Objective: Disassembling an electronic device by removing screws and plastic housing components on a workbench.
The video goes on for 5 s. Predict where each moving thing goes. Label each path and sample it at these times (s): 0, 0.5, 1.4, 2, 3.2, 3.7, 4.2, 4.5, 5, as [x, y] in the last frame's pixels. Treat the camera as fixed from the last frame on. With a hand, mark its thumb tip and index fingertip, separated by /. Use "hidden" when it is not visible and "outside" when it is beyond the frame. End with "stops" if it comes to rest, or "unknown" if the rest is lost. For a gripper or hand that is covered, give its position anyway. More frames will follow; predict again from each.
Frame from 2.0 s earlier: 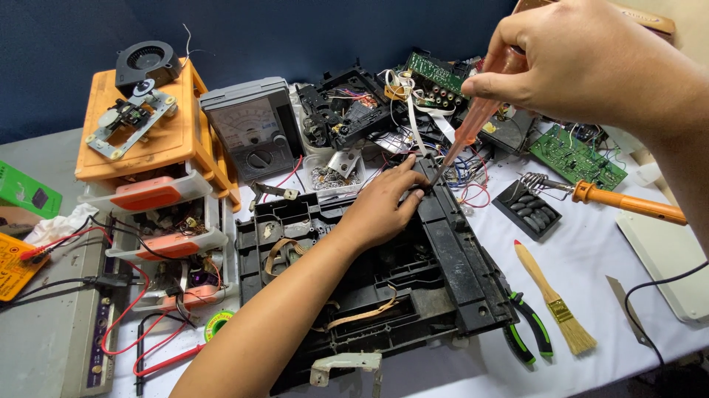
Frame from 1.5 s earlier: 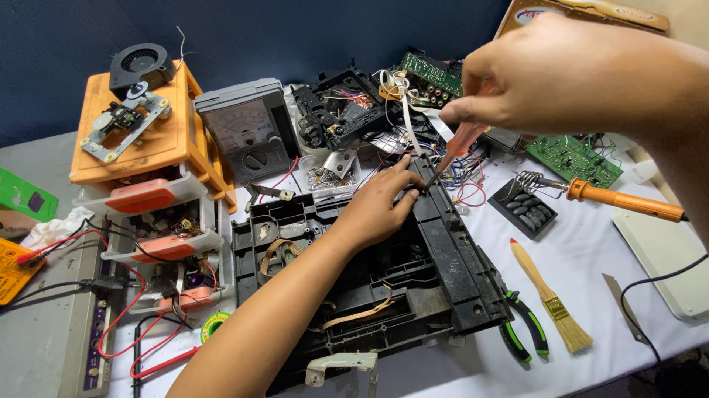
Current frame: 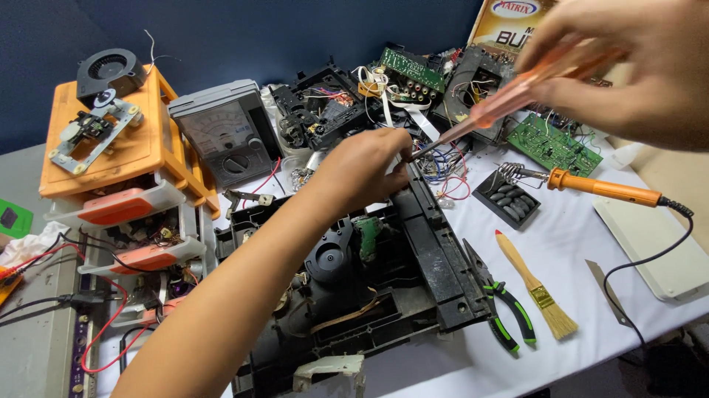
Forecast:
orange-handled screwdriver: [504, 102] [522, 140] [567, 241] [541, 264] [572, 270] [544, 238] [562, 274] [544, 238] [546, 219]
left hand: [397, 171]/[400, 161] [467, 210]/[467, 205] [451, 340]/[485, 262] [450, 334]/[484, 261] stops

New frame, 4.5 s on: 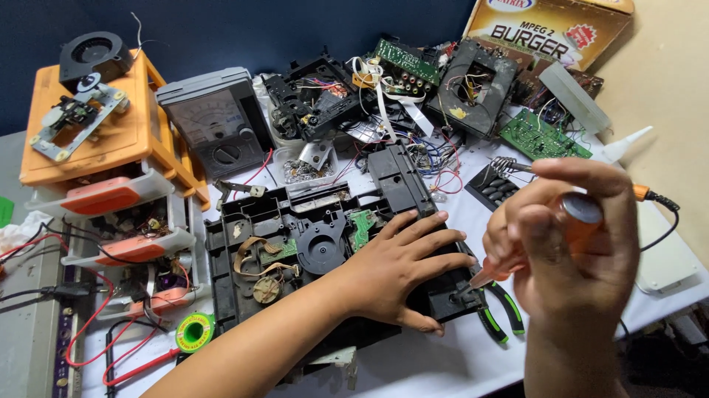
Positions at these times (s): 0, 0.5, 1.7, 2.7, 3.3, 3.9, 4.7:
orange-handled screwdriver: [532, 241] [534, 222] [559, 301] [545, 273] [545, 267] [552, 278] [558, 288]
right hand: [522, 220]/[529, 183] [629, 228]/[567, 214] [656, 347]/[572, 306] [516, 220]/[545, 218] [531, 217]/[555, 216] [545, 225]/[562, 237] [618, 290]/[592, 277]

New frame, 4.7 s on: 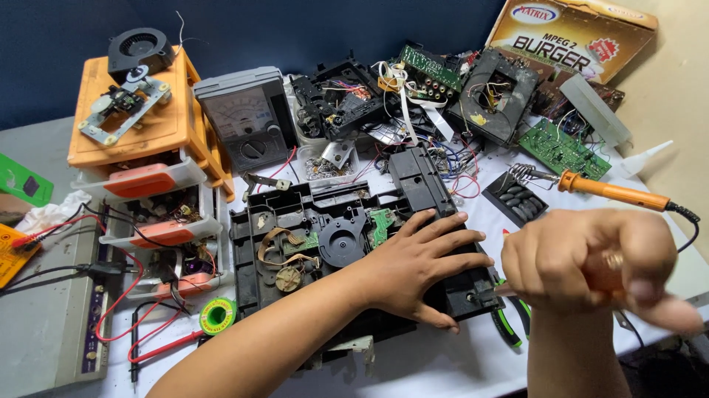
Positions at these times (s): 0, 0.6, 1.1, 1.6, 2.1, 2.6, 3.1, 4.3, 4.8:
orange-handled screwdriver: [587, 274] [585, 283] [547, 249] [540, 244] [544, 245] [545, 239] [542, 266] [552, 268] [539, 279]
right hand: [647, 275]/[620, 265] [671, 295]/[608, 285] [610, 197]/[586, 190] [609, 209]/[561, 207] [621, 217]/[548, 225] [621, 237]/[566, 214] [536, 272]/[537, 256] [551, 292]/[529, 272] [557, 293]/[545, 294]

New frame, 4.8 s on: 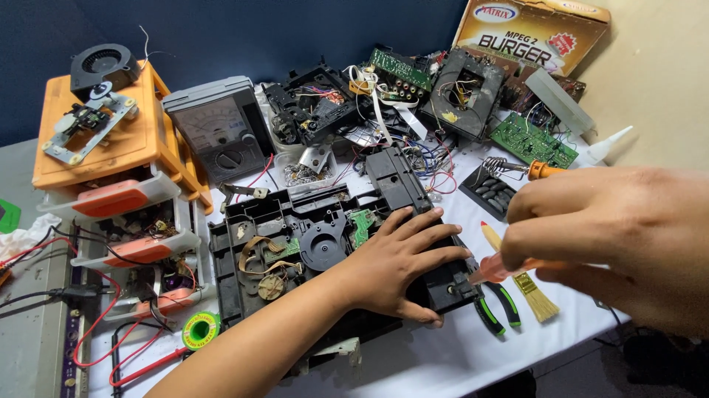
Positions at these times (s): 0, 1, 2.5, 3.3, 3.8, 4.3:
orange-handled screwdriver: [504, 265] [501, 263] [510, 242] [506, 256] [529, 242] [529, 244]
right hand: [520, 277]/[511, 279] [510, 270]/[498, 269] [497, 264]/[505, 236] [517, 253]/[511, 251] [506, 264]/[505, 226] [507, 255]/[530, 225]

